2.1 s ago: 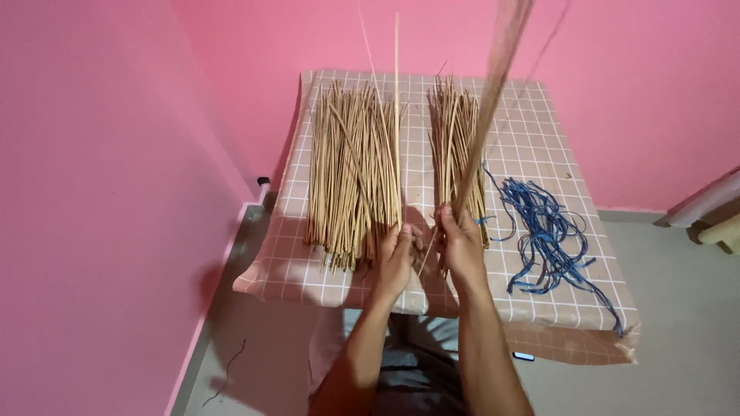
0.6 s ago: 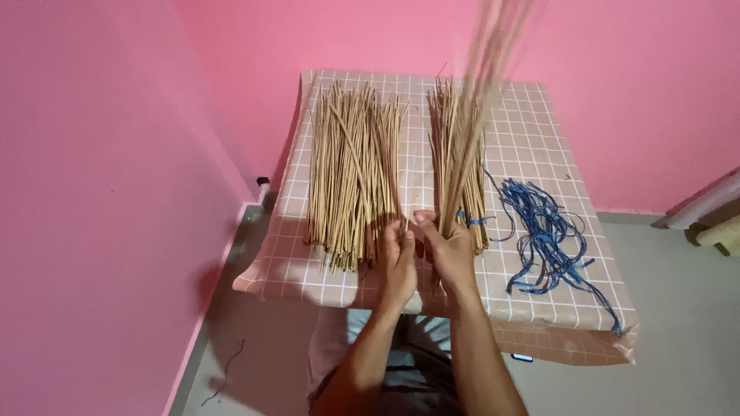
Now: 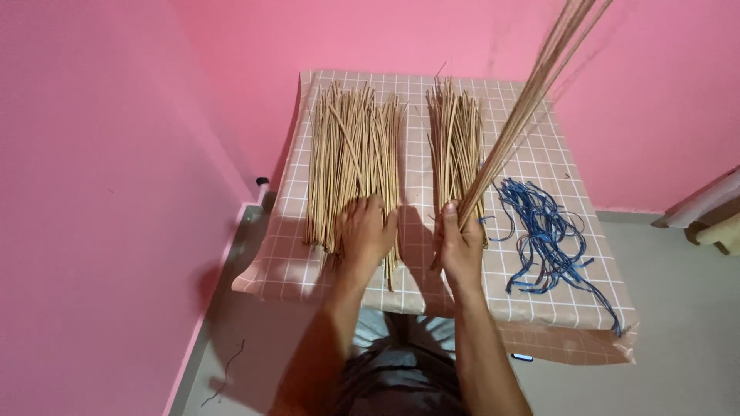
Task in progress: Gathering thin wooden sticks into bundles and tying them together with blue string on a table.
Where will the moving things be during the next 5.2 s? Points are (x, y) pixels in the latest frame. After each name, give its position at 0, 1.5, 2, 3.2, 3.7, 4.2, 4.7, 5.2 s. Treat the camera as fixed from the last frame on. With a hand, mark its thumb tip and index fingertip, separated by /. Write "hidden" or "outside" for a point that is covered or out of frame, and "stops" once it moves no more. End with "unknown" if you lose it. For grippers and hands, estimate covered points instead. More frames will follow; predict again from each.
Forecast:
bundle of thin wooden sticks: (516, 125) (489, 123) (507, 126) (471, 125) (504, 125) (466, 136) (427, 130) (448, 130)
left hand: (396, 213)/(384, 204) (411, 224)/(414, 229) (402, 226)/(408, 224) (425, 228)/(429, 225) (406, 202)/(404, 195) (399, 202)/(388, 200) (413, 202)/(416, 203) (468, 184)/(460, 175)
right hand: (450, 205)/(440, 218) (419, 215)/(414, 214) (451, 211)/(439, 223) (436, 198)/(426, 208) (435, 197)/(430, 218) (416, 226)/(410, 227) (411, 228)/(410, 233) (403, 234)/(399, 241)

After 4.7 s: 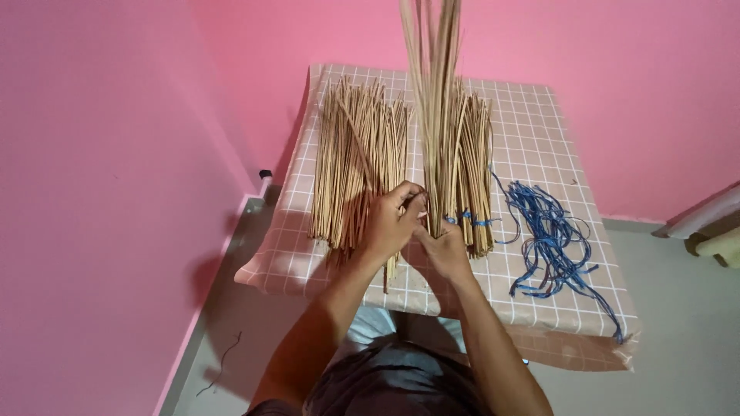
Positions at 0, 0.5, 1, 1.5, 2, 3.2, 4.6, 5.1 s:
bundle of thin wooden sticks: (436, 127) (459, 127) (474, 136) (427, 128) (329, 137) (340, 179) (333, 178) (329, 187)
left hand: (419, 199)/(423, 201) (477, 182)/(469, 173) (487, 191)/(484, 185) (452, 185)/(436, 216) (376, 162)/(310, 161) (428, 196)/(430, 176) (414, 188)/(419, 193) (417, 222)/(413, 228)
right hand: (417, 225)/(415, 230) (408, 231)/(404, 238) (413, 227)/(414, 212) (405, 237)/(404, 238) (432, 224)/(433, 216) (503, 166)/(509, 173) (442, 247)/(435, 246) (447, 190)/(449, 202)

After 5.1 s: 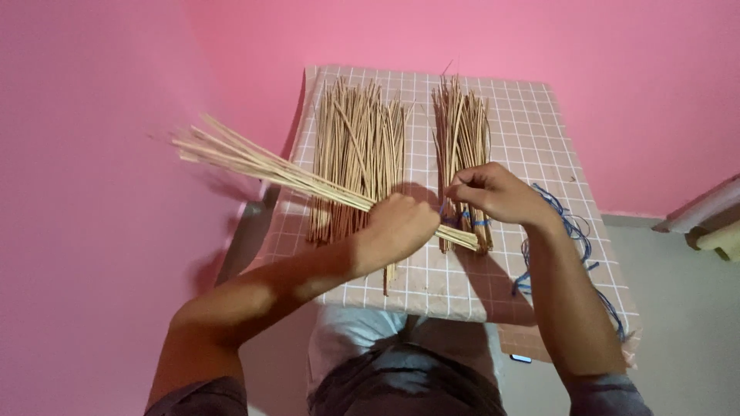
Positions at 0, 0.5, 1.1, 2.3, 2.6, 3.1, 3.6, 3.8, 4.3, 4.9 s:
bundle of thin wooden sticks: (330, 191) (345, 190) (343, 183) (444, 198) (434, 210) (429, 212) (425, 215) stops
piece of blue string: (444, 213) (440, 228) (461, 217) (472, 225) (446, 238) (445, 245) (443, 251) (440, 251) (438, 260) (434, 262)
left hand: (417, 225)/(414, 231) (427, 219)/(422, 225) (434, 220)/(432, 219) (468, 226)/(467, 191) (444, 233)/(443, 231) (440, 245)/(439, 225) (436, 255)/(440, 249) (440, 252)/(441, 254) (430, 253)/(428, 251) (428, 257)/(423, 252)
right hand: (448, 192)/(450, 205) (438, 243)/(435, 256) (456, 225)/(460, 228) (492, 236)/(489, 226) (470, 249)/(467, 237) (455, 253)/(452, 233) (449, 258)/(442, 237) (449, 253)/(445, 241) (445, 265)/(441, 253) (457, 265)/(446, 257)

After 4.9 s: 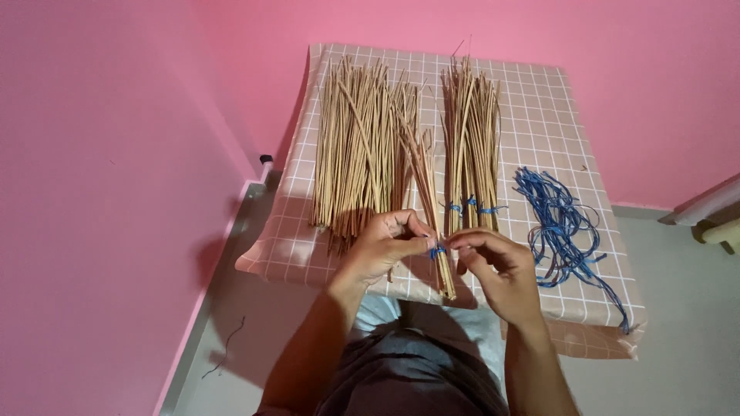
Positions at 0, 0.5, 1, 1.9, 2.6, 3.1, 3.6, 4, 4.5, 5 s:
bundle of thin wooden sticks: (427, 202) (426, 199) (422, 196) (426, 199) (482, 164) (473, 146) stops
bundle of thin wooden sticks: hidden hidden hidden hidden hidden hidden (342, 148) (339, 143) (348, 119) (470, 94)
piece of blue string: (437, 250) (439, 242) (432, 234) (436, 238) (489, 224) (486, 215) (483, 206) stops
left hand: (431, 244)/(426, 239) (434, 241)/(427, 238) (427, 236)/(418, 238) (426, 246)/(424, 247) (413, 228)/(409, 223) (382, 148)/(337, 132) (358, 161)/(354, 156) (354, 158)/(354, 152) (356, 141)/(339, 124) (460, 174)/(445, 161)
right hand: (461, 253)/(450, 245) (448, 245)/(443, 244) (438, 241)/(427, 230) (450, 222)/(446, 225) (473, 220)/(471, 201) (455, 199)/(472, 179) (431, 228)/(439, 208) (430, 232)/(437, 211) (431, 233)/(433, 213) (431, 105)/(436, 124)

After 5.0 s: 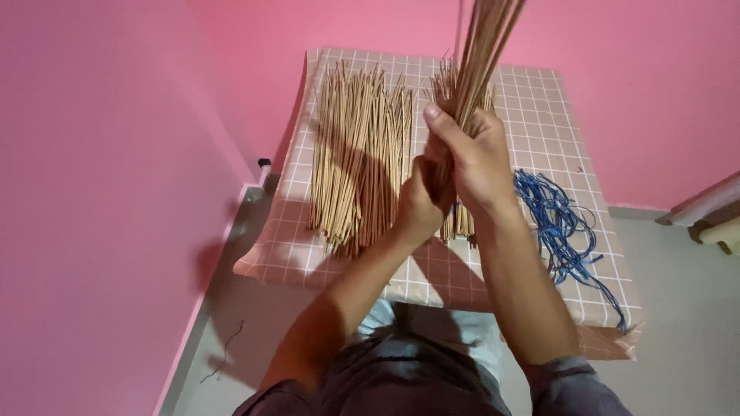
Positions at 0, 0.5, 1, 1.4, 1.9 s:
bundle of thin wooden sticks: (468, 98) (470, 122) (471, 127) (422, 129) (398, 132)
single thin wooden stick: hidden hidden hidden (458, 126) (534, 128)
left hand: (459, 177)/(444, 165) (455, 224)/(450, 224) (442, 236)/(452, 235) (429, 234)/(431, 230) (415, 226)/(407, 215)
right hand: (430, 109)/(435, 128) (425, 159)/(440, 192) (448, 114)/(456, 152) (441, 217)/(436, 215) (489, 210)/(486, 214)

